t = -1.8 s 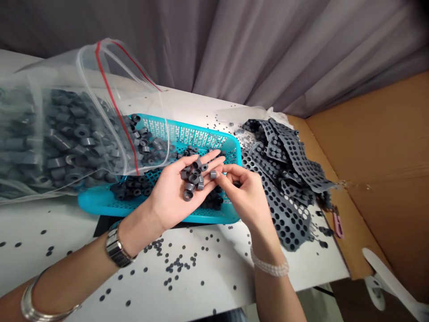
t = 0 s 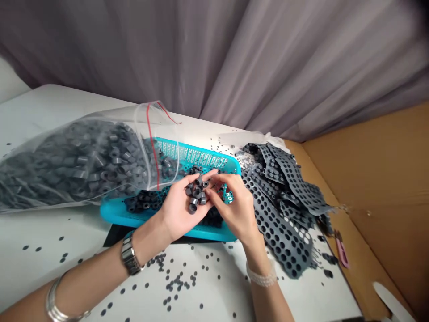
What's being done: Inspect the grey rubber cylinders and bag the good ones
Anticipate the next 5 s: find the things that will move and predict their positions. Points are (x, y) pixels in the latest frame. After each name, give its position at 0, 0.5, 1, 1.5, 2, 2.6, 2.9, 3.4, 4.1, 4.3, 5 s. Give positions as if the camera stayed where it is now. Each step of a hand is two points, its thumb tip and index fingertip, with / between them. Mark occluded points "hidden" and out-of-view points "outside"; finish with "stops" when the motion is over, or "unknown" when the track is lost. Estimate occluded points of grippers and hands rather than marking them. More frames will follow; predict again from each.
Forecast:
handful of grey rubber cylinders: (196, 194) (200, 196) (198, 195) (197, 195) (197, 195) (197, 193) (199, 193) (204, 197) (201, 190) (201, 190) (206, 198)
grey rubber cylinder: (205, 185) (238, 182) hidden hidden hidden hidden hidden hidden hidden hidden hidden
grey rubber cylinder: hidden hidden hidden (236, 183) (244, 194) hidden hidden hidden hidden hidden hidden
grey rubber cylinder: hidden hidden hidden hidden hidden hidden (218, 195) (223, 185) stops
left hand: (202, 175)/(215, 169) (209, 177)/(222, 172) (206, 175)/(218, 171) (206, 177)/(217, 173) (205, 177)/(217, 173) (205, 177)/(213, 172) (208, 180)/(215, 173) (216, 183)/(221, 179) (219, 186)/(217, 184) (221, 186)/(219, 186) (216, 180)/(216, 180)
right hand: (211, 189)/(210, 182) (241, 183)/(235, 178) (210, 206)/(209, 205) (239, 183)/(246, 190) (240, 185)/(246, 192) (197, 210)/(195, 211) (222, 194)/(225, 199) (228, 185)/(230, 191) (225, 188)/(223, 188) (227, 189)/(224, 191) (222, 192)/(218, 182)

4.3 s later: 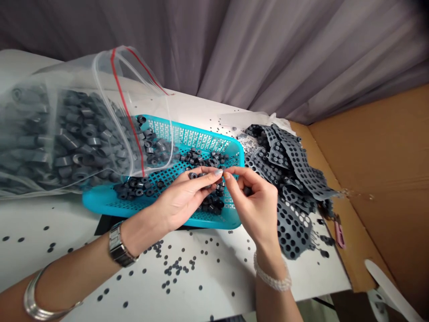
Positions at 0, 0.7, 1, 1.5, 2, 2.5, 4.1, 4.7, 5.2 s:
handful of grey rubber cylinders: (198, 176) (204, 184) (200, 179) (197, 178) (199, 178) (197, 178) (195, 181) (197, 179) (202, 184)
grey rubber cylinder: (221, 174) (221, 171) (241, 169) hidden hidden hidden hidden hidden hidden
left hand: (220, 171)/(218, 170) (214, 165)/(215, 164) (202, 158)/(218, 160) (202, 159)/(214, 155) (203, 160)/(216, 156) (202, 159)/(215, 155) (199, 162)/(206, 157) (200, 161)/(214, 155) (210, 167)/(215, 165)
right hand: (227, 175)/(224, 177) (222, 177)/(217, 166) (242, 174)/(236, 167) (213, 183)/(210, 175) (219, 184)/(214, 173) (233, 176)/(230, 174) (229, 99)/(190, 99) (219, 164)/(211, 156) (214, 177)/(208, 175)

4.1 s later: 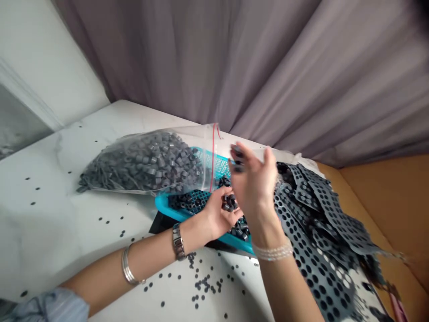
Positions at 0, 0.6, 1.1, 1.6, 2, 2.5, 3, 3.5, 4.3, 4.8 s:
handful of grey rubber cylinders: (230, 203) (232, 202) (237, 206) (239, 207) (237, 209) (234, 207) (231, 205) (229, 203) (232, 204) (231, 201)
grey rubber cylinder: hidden hidden hidden (249, 202) (255, 201) (253, 198) (268, 195) hidden hidden hidden
left hand: (235, 188)/(241, 185) (235, 187)/(248, 184) (244, 194)/(250, 193) (248, 195)/(255, 192) (249, 200)/(255, 194) (244, 196)/(248, 189) (243, 190)/(250, 187) (237, 185)/(249, 185) (241, 186)/(250, 184) (237, 182)/(247, 182)
right hand: (267, 147)/(237, 143) (253, 193)/(246, 185) (249, 203)/(243, 200) (255, 201)/(252, 205) (263, 199)/(261, 200) (254, 200)/(251, 193) (272, 197)/(265, 188) (242, 204)/(240, 200) (272, 197)/(274, 202) (269, 207)/(274, 202)

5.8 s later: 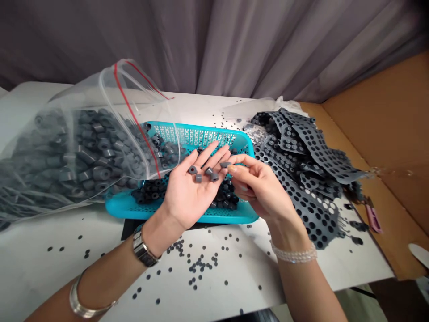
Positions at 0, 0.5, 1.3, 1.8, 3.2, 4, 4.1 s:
grey rubber cylinder: hidden (204, 179) (235, 161) (241, 167) hidden hidden hidden
left hand: (201, 149)/(216, 141) (200, 150)/(216, 141) (205, 153)/(223, 148) (204, 152)/(221, 147) (206, 155)/(226, 152) (216, 157)/(226, 147) (215, 156)/(226, 147)
right hand: (229, 167)/(230, 166) (227, 165)/(224, 173) (236, 163)/(243, 169) (241, 160)/(238, 165) (231, 163)/(227, 161) (246, 154)/(237, 164) (237, 158)/(227, 160)

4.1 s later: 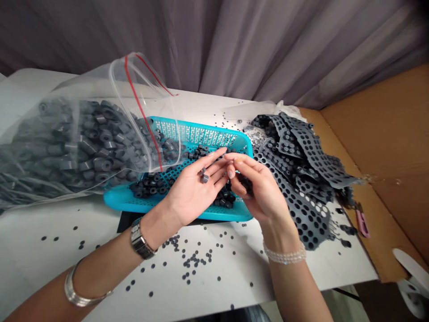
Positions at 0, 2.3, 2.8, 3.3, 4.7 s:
handful of grey rubber cylinders: hidden hidden (212, 170) (227, 155) (211, 174)
left hand: (216, 154)/(227, 146) (209, 150)/(221, 150) (287, 307)/outside (237, 190)/(236, 184) (215, 158)/(223, 151)
right hand: (237, 158)/(227, 159) (188, 74)/(160, 92) (208, 196)/(205, 151) (226, 162)/(218, 160) (236, 164)/(230, 162)

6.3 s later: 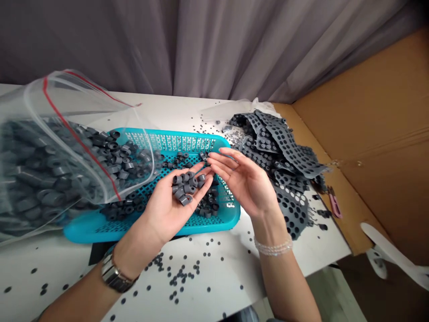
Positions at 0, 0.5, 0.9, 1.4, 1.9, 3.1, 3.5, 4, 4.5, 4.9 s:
grey rubber cylinder: hidden (205, 177) (210, 172) (216, 163) hidden hidden hidden hidden hidden hidden
grey rubber cylinder: hidden hidden hidden hidden (200, 176) (224, 167) (221, 172) hidden hidden hidden
grey rubber cylinder: hidden hidden hidden hidden hidden hidden hidden (196, 175) (198, 175) (206, 174)
left hand: (190, 171)/(193, 158) (187, 168)/(197, 155) (186, 167)/(195, 154) (185, 167)/(193, 154) (184, 167)/(195, 154) (183, 166)/(194, 154) (182, 166)/(193, 153) (185, 164)/(197, 152) stops
right hand: (235, 153)/(221, 151) (210, 179)/(200, 161) (212, 176)/(207, 154) (220, 164)/(216, 152) (204, 175)/(201, 165) (227, 169)/(219, 165) (233, 154)/(212, 159) (201, 177)/(198, 172) (205, 174)/(203, 178) (219, 164)/(214, 166)

